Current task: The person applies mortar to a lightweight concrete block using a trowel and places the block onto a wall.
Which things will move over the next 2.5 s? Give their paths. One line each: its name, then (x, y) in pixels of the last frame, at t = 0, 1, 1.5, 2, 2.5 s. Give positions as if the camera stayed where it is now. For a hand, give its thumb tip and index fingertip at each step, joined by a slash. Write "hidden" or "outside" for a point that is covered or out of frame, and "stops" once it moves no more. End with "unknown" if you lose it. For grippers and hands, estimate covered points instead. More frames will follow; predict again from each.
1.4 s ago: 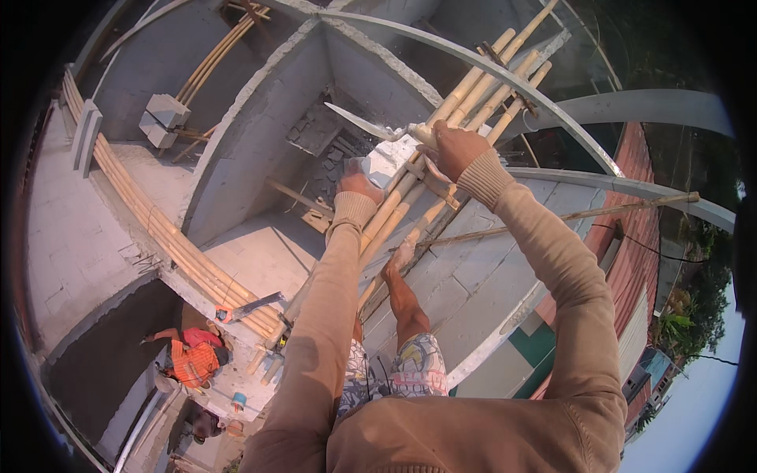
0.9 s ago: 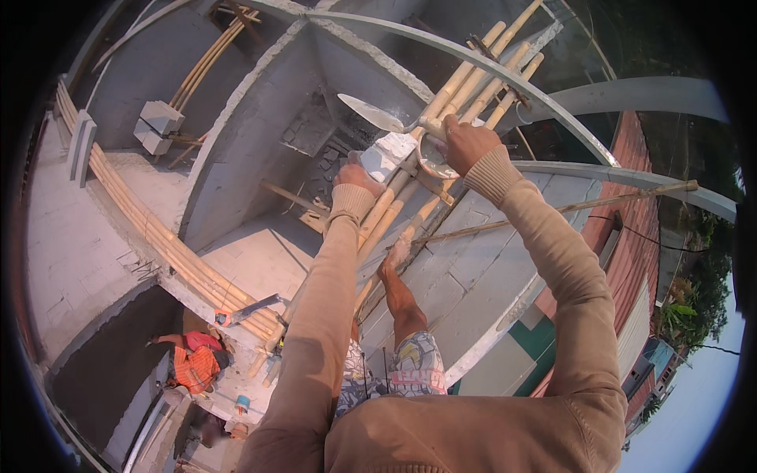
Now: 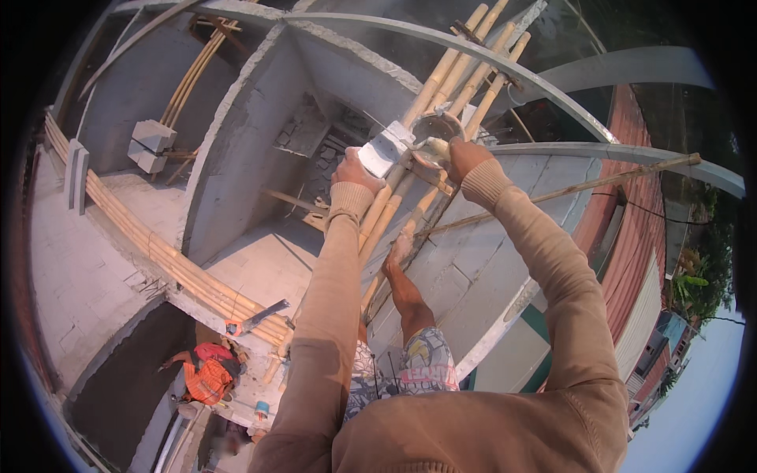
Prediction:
metal trowel with wooden handle: (397, 137) (402, 74) (451, 93) (409, 162) (446, 130)
white lightweight concrete block: (384, 150) (393, 180) (393, 168) (397, 170) (404, 172)
left hand: (379, 176)/(355, 151) (387, 207)/(363, 180) (390, 198)/(365, 173) (398, 204)/(372, 177) (399, 201)/(376, 174)
right hand: (443, 157)/(455, 144) (442, 124)/(457, 121) (434, 154)/(451, 146) (442, 187)/(461, 181) (470, 162)/(487, 163)

